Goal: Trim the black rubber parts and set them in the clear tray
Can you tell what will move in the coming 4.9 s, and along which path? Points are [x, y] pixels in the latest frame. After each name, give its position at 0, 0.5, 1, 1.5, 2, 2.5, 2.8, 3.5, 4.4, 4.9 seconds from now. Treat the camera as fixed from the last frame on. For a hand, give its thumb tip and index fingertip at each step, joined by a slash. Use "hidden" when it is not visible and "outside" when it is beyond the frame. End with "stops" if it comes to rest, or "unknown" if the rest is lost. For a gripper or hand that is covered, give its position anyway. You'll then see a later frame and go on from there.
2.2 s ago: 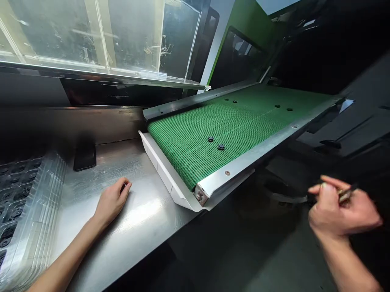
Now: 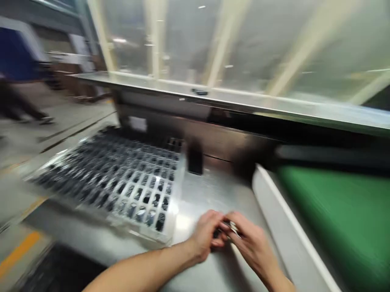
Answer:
small metal trimming knife: [233, 228] [239, 225] [245, 222] [248, 221] [245, 222] [239, 216] [239, 224] [241, 224] [237, 223] [237, 222]
small black rubber part: [225, 223] [225, 217] [224, 212] [221, 216] [218, 216] [217, 216] [219, 224] [220, 221] [213, 214] [213, 215]

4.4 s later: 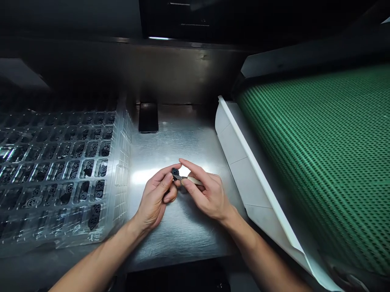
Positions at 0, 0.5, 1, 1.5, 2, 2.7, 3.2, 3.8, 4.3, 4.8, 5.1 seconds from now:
small metal trimming knife: [194, 181] [194, 179] [194, 180] [196, 181] [201, 181] [189, 180] [77, 222] [172, 169] [196, 174] [198, 175] [200, 173]
small black rubber part: [175, 174] [176, 175] [175, 174] [180, 177] [175, 178] [176, 179] [56, 236] hidden hidden hidden hidden
left hand: [173, 172]/[179, 165] [173, 173]/[180, 168] [173, 173]/[180, 167] [178, 178]/[184, 171] [174, 174]/[180, 172] [172, 176]/[175, 170] unknown
right hand: [185, 180]/[180, 160] [186, 178]/[180, 163] [185, 179]/[180, 163] [182, 180]/[185, 183] [189, 176]/[188, 181] [170, 186]/[180, 173] [65, 227]/[63, 233] [157, 170]/[159, 171] [177, 180]/[183, 184] [182, 172]/[184, 184] [179, 173]/[183, 177]

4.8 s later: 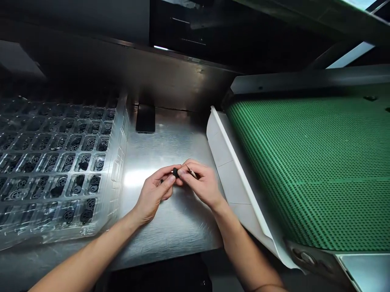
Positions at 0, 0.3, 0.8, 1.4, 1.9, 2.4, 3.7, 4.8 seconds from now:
small metal trimming knife: [193, 173] [194, 171] [195, 169] [190, 166] [184, 173] [185, 174] [188, 176] [171, 200]
small black rubber part: [175, 172] [173, 171] [176, 173] [171, 170] [170, 168] [171, 170] [82, 218] hidden
left hand: [177, 175]/[180, 166] [173, 172]/[179, 171] [175, 175]/[178, 164] [172, 172]/[175, 165] [171, 171]/[173, 163] [171, 172]/[174, 166] [88, 228]/[99, 204] [138, 188]/[160, 170]
right hand: [178, 170]/[180, 181] [176, 170]/[179, 174] [177, 172]/[178, 173] [186, 168]/[178, 163] [179, 174]/[174, 157] [179, 175]/[172, 161] [178, 171]/[175, 167] [159, 203]/[153, 195]

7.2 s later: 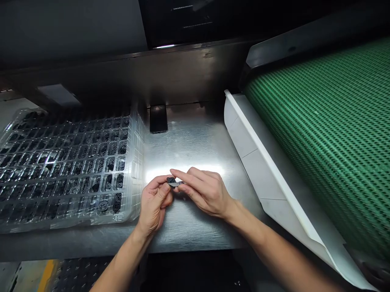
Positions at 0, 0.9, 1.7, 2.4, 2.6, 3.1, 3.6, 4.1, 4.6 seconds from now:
small metal trimming knife: [182, 184] [182, 184] [193, 179] [194, 180] [178, 198] [178, 190] [196, 179] [196, 179] [196, 173]
small black rubber part: [171, 180] [171, 180] [172, 183] [167, 176] [162, 173] [163, 175] [167, 197] hidden hidden
small black rubber part: hidden hidden hidden [162, 195] [162, 192] [167, 188] [181, 184] [181, 186] [173, 179]
left hand: [168, 182]/[172, 178] [169, 182]/[172, 178] [169, 183]/[175, 177] [166, 176]/[172, 174] [161, 173]/[166, 172] [161, 174]/[166, 174] [173, 178]/[181, 177] [180, 185]/[183, 175] [173, 181]/[176, 172]
right hand: [181, 186]/[173, 171] [181, 186]/[173, 172] [187, 179]/[179, 167] [188, 179]/[179, 172] [176, 194]/[167, 188] [176, 188]/[168, 187] [183, 176]/[183, 185] [181, 177]/[185, 187] [185, 175]/[184, 172]

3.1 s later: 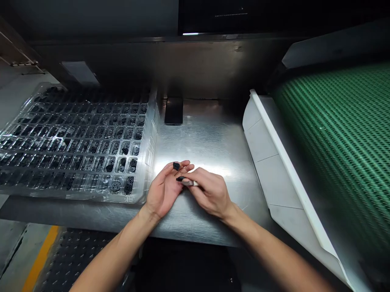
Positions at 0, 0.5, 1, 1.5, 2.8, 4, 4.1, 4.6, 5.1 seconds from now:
small metal trimming knife: [191, 182] [210, 174] [211, 174] [212, 168] [205, 175] [208, 172] [209, 171] [213, 172] [199, 173]
small black rubber part: [176, 165] [178, 187] hidden hidden hidden hidden hidden [177, 187] hidden
small black rubber part: [180, 178] [194, 177] [194, 179] [187, 171] [187, 171] [186, 170] [185, 170] [188, 175] [141, 176]
left hand: [174, 164]/[179, 165] [186, 170]/[194, 171] [194, 178]/[196, 169] [187, 172]/[189, 165] [185, 173]/[187, 164] [184, 172]/[187, 163] [185, 172]/[187, 164] [188, 174]/[191, 171] [110, 195]/[117, 192]
right hand: [188, 181]/[180, 178] [197, 170]/[195, 178] [195, 170]/[197, 180] [201, 168]/[198, 165] [198, 173]/[191, 162] [201, 171]/[195, 158] [200, 171]/[196, 157] [203, 169]/[198, 157] [195, 172]/[189, 160]

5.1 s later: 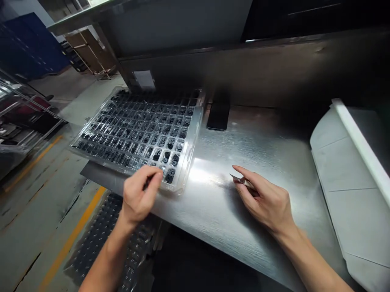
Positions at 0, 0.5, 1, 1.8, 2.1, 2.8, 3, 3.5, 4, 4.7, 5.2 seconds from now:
small metal trimming knife: [244, 182] [240, 182] [238, 182] [235, 183] [234, 183] stops
small black rubber part: hidden hidden hidden hidden [152, 165] [157, 176] [157, 176] [155, 178] [156, 179] [157, 174] [157, 174]
small black rubber part: [186, 169] [146, 159] [149, 169] hidden hidden hidden hidden hidden hidden hidden hidden
left hand: [161, 178]/[166, 177] [150, 161]/[152, 156] [143, 157]/[149, 147] [155, 167]/[153, 169] [149, 169]/[154, 164] [157, 182]/[152, 174] [156, 182]/[153, 174] [154, 182]/[158, 173] [157, 183]/[158, 175] [151, 178]/[155, 173] [153, 178]/[154, 171]
right hand: [239, 180]/[234, 167] [237, 180]/[230, 170] [237, 181]/[229, 171] [234, 181]/[227, 176] [234, 183]/[226, 177] stops

